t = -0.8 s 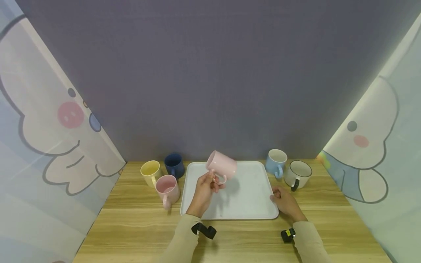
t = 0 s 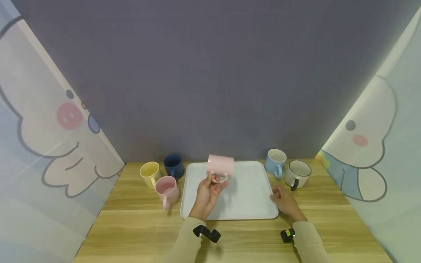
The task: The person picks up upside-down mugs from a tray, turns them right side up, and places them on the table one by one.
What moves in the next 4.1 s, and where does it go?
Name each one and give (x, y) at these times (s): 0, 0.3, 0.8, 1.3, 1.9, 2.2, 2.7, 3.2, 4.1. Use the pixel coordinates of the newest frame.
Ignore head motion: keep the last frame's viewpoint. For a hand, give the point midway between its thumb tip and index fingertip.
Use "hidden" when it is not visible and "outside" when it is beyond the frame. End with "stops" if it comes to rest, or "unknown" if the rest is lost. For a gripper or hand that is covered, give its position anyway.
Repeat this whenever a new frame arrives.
pink mug: (220, 166) (221, 166) (222, 166) (225, 167) (234, 166) (251, 167) (279, 176) (285, 185) (289, 189)
left hand: (211, 179) (212, 180) (214, 179) (217, 180) (232, 186) (218, 189) (191, 201) (187, 207) (187, 212)
right hand: (274, 198) (274, 197) (267, 191) (239, 185) (245, 182) (258, 185) (285, 192) (292, 199) (298, 204)

